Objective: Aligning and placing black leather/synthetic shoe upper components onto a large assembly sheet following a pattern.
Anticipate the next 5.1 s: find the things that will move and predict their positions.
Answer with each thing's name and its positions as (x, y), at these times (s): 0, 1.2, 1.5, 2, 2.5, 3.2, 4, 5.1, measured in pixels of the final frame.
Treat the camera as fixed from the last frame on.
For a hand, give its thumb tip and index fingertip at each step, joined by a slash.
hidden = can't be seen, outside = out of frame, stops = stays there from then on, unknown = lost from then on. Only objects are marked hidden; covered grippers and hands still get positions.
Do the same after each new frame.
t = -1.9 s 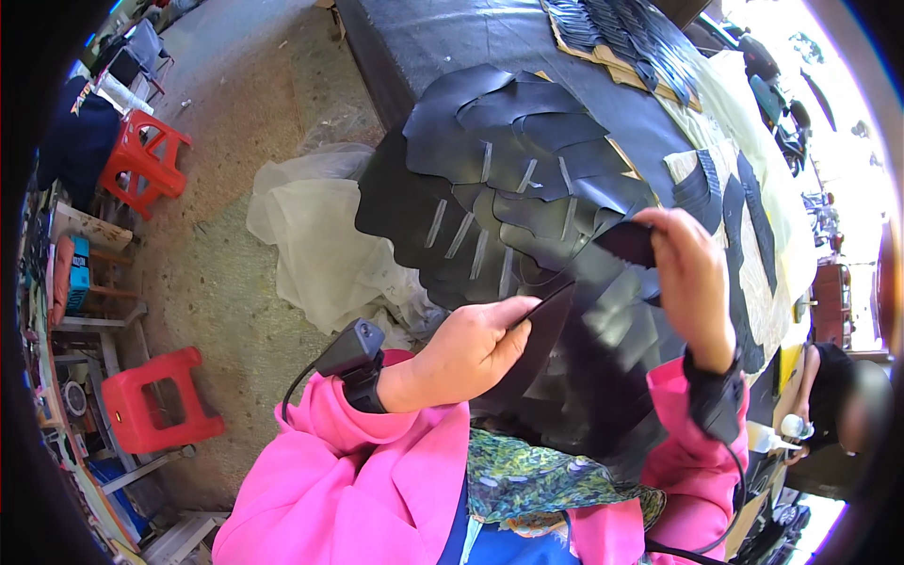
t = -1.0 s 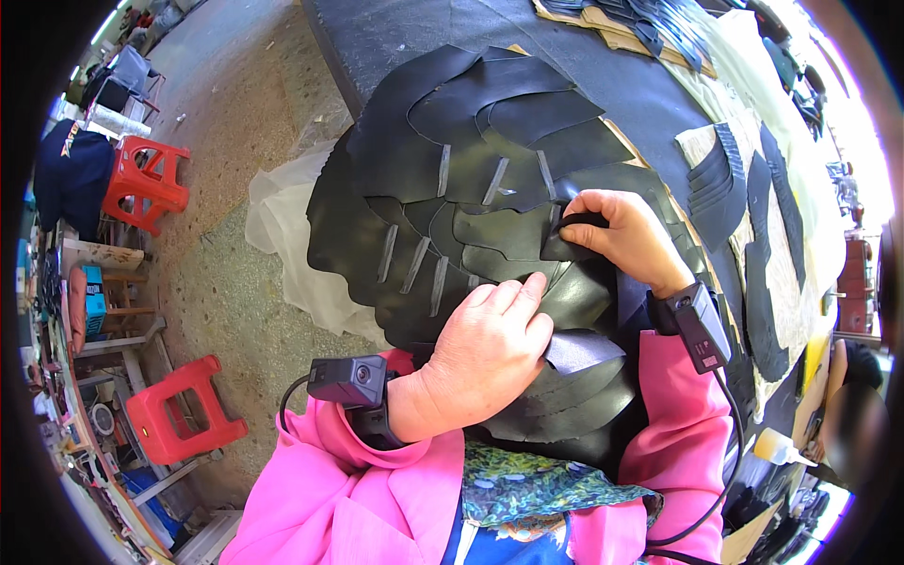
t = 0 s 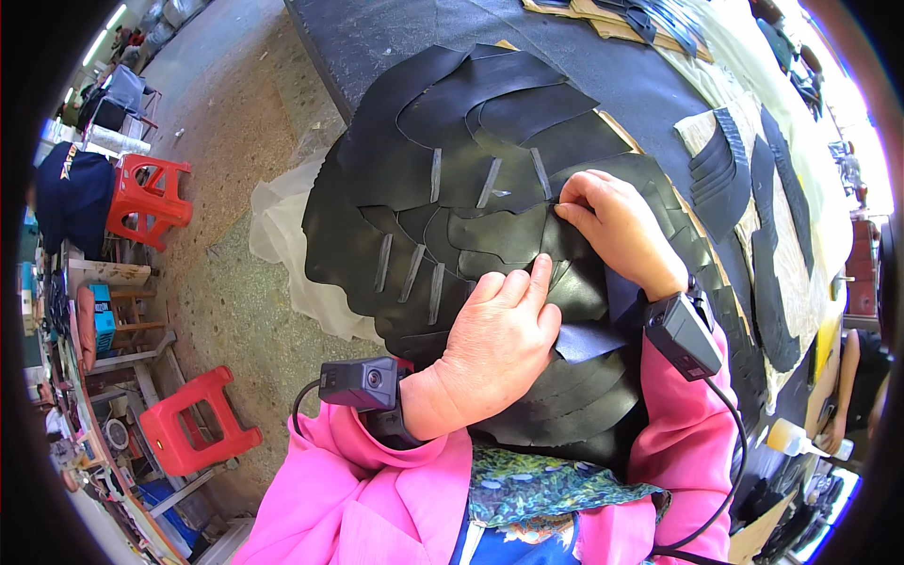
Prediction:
curved black leather piece: hidden (520, 349) (497, 344) (568, 223) (566, 155) (562, 168) (555, 173) (570, 128)
curved black leather piece: (583, 340) (461, 314) (464, 307) (515, 303) (569, 272) (576, 257) (575, 266) (557, 264)
left hand: (526, 344)/(530, 321) (504, 366)/(528, 329) (503, 356)/(518, 335) (504, 344)/(488, 345) (535, 311)/(531, 284) (540, 292)/(532, 270) (541, 284)/(534, 267) (520, 304)/(521, 278)
right hand: (560, 209)/(570, 203) (519, 374)/(520, 301) (516, 377)/(506, 302) (610, 226)/(591, 200) (561, 171)/(564, 160) (555, 178)/(557, 163) (546, 160)/(556, 149) (552, 220)/(536, 171)

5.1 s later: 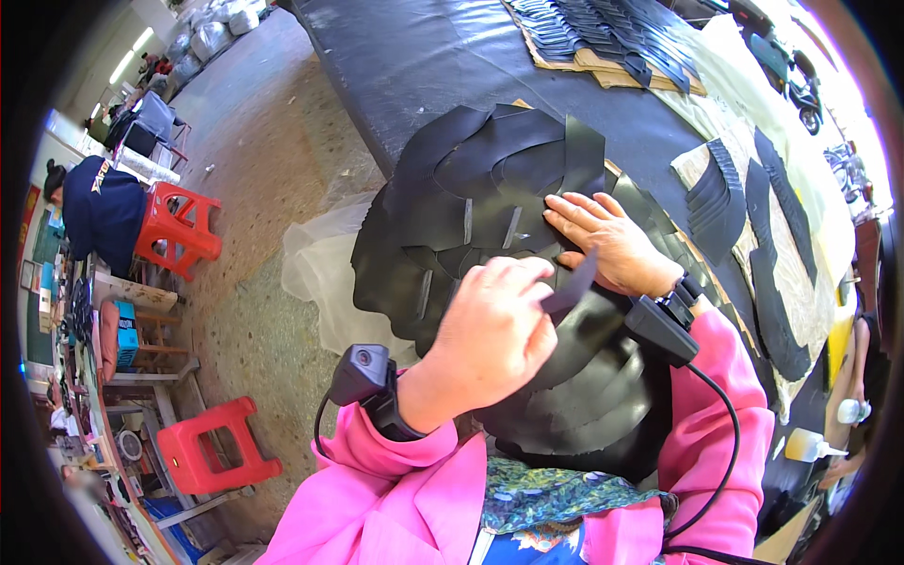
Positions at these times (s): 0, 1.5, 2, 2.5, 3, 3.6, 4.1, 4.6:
curved black leather piece: (569, 288) (527, 322) (524, 326) (521, 326) (516, 319) (567, 269) stops
left hand: (540, 322)/(541, 301) (470, 393)/(476, 387) (478, 395)/(488, 387) (496, 392)/(505, 371) (512, 399)/(521, 367) (524, 395)/(533, 338) (520, 376)/(519, 320) (515, 366)/(509, 321)
right hand: (567, 256)/(551, 214) (524, 326)/(528, 305) (523, 325)/(526, 308) (517, 321)/(524, 304) (513, 308)/(525, 297) (629, 269)/(641, 249) (777, 286)/(779, 286) (757, 227)/(761, 231)

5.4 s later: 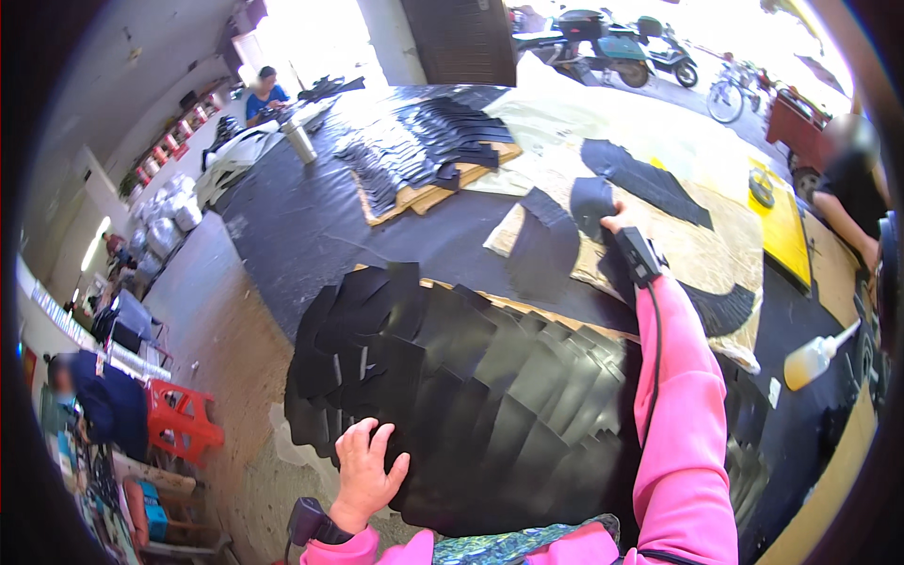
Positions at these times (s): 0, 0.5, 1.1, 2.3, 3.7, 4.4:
stack of black leather pieces: (593, 209) (628, 197) (624, 185) (562, 552) (339, 505) (347, 512)
curved black leather piece: hidden hidden hidden hidden (384, 470) (399, 418)
left hand: (407, 458)/(389, 428) (401, 458)/(383, 432) (461, 430)/(457, 390) (537, 347)/(599, 402) (373, 507)/(368, 489) (374, 501)/(366, 484)
right hand: (605, 220)/(611, 208) (629, 161)/(632, 156) (632, 156)/(632, 146) (640, 481)/(616, 467) (377, 466)/(357, 466) (377, 425)/(382, 410)

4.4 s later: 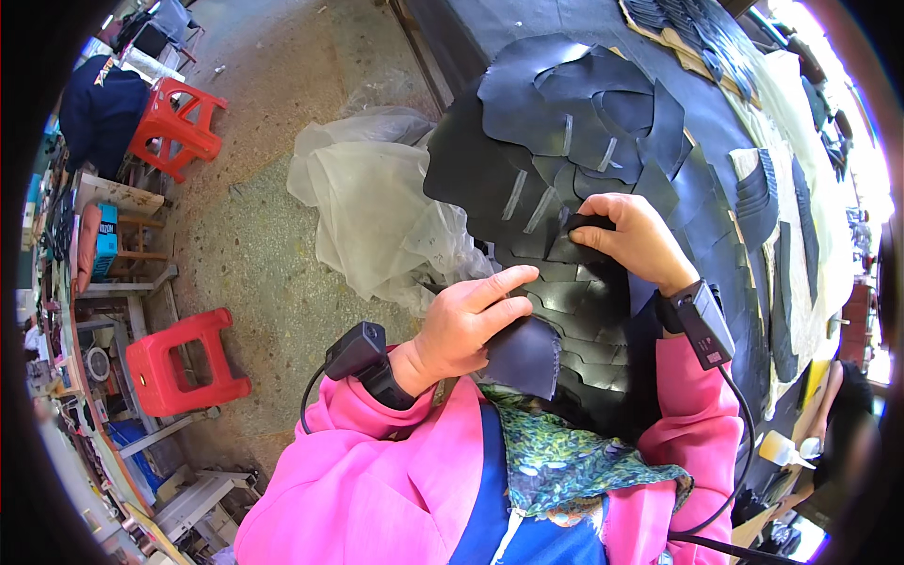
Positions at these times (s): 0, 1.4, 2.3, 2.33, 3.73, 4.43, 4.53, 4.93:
stack of black leather pieces: (520, 353) (537, 333) (497, 270) (496, 271) (539, 252) (619, 260) (619, 257) (620, 242)
curved black leather piece: (579, 236) (578, 228) (631, 201) stops
curved black leather piece: hidden hidden hidden hidden (643, 197) (623, 162) stops
left hand: (514, 331)/(522, 305) (516, 318)/(525, 305) (531, 282)/(539, 272) (530, 281)/(539, 270) (539, 286)/(542, 280) (565, 265)/(576, 241) (565, 262)/(577, 239) (565, 248)/(578, 229)
right hand: (575, 235)/(584, 219) (573, 219)/(587, 212) (676, 181)/(680, 176) (678, 177)/(683, 171) (663, 200)/(655, 178) (617, 165)/(621, 158) stops

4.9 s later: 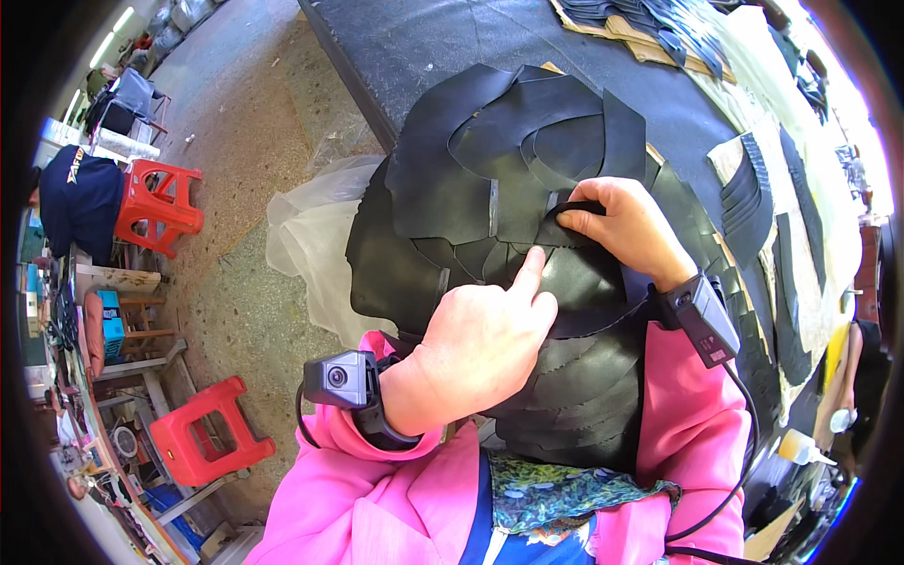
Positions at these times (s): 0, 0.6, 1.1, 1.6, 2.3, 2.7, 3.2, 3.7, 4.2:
stack of black leather pieces: (572, 322) (572, 315) (558, 310) (409, 377) (419, 371) (468, 407) (509, 343) (516, 318) (521, 309)
curved black leather piece: hidden hidden hidden hidden (470, 327) (542, 198) (524, 201) stops
left hand: (510, 338)/(519, 319) (512, 330)/(517, 308) (505, 331)/(509, 309) (419, 397)/(435, 369) (435, 392)/(442, 377) (435, 405)/(442, 388) (463, 351)/(464, 332) (473, 329)/(473, 313) (483, 322)/(479, 303)
right hand: (565, 218)/(573, 206) (568, 196)/(583, 191) (559, 197)/(574, 186) (565, 254)/(564, 199) (504, 337)/(473, 316) (532, 196)/(538, 176) (516, 196)/(523, 176) (516, 198)/(523, 175) (509, 181)/(521, 170)

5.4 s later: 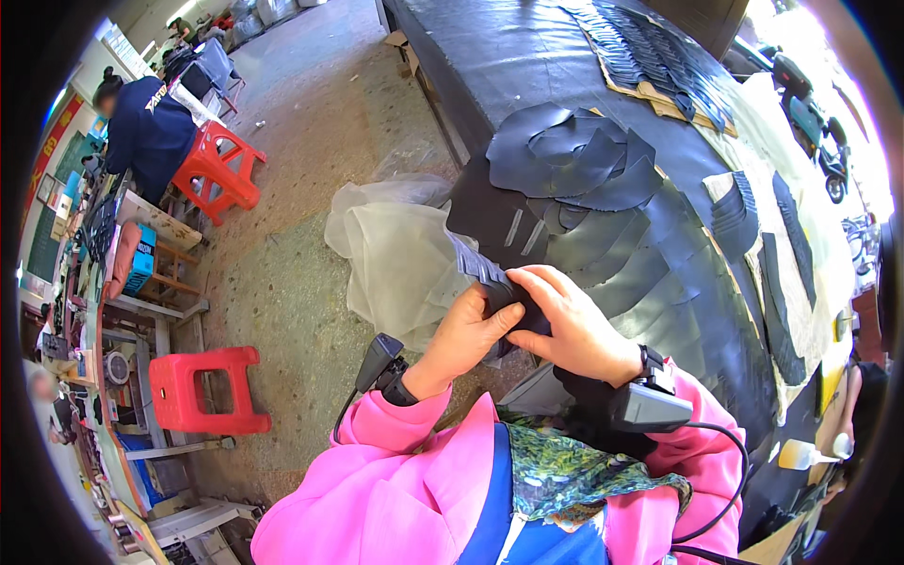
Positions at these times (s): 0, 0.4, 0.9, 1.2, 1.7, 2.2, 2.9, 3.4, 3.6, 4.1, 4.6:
stack of black leather pieces: (497, 290) (491, 290) (491, 291) (490, 297) (494, 309) (501, 332) (507, 325) (511, 323) (511, 321) (507, 311) (479, 294)
curved black leather piece: hidden hidden (521, 296) (568, 233) (551, 241) (552, 244) (549, 247) (546, 249) (545, 250) (543, 251) (583, 226)
left hand: (518, 307)/(521, 288) (515, 304)/(518, 296) (504, 318)/(504, 311) (481, 331)/(480, 320) (480, 328)/(478, 316) (491, 342)/(476, 327) (487, 331)/(481, 317) (490, 325)/(486, 313) (488, 323)/(486, 312) (488, 317)/(486, 304) (471, 317)/(486, 296)
right hand: (516, 338)/(511, 275) (522, 313)/(507, 274) (535, 281)/(521, 263) (578, 223)/(571, 211) (546, 243)/(553, 229) (548, 245)/(557, 230) (548, 245)/(555, 232) (551, 233)/(560, 230) (549, 233)/(559, 231) (541, 227)/(557, 222) (534, 281)/(532, 236)

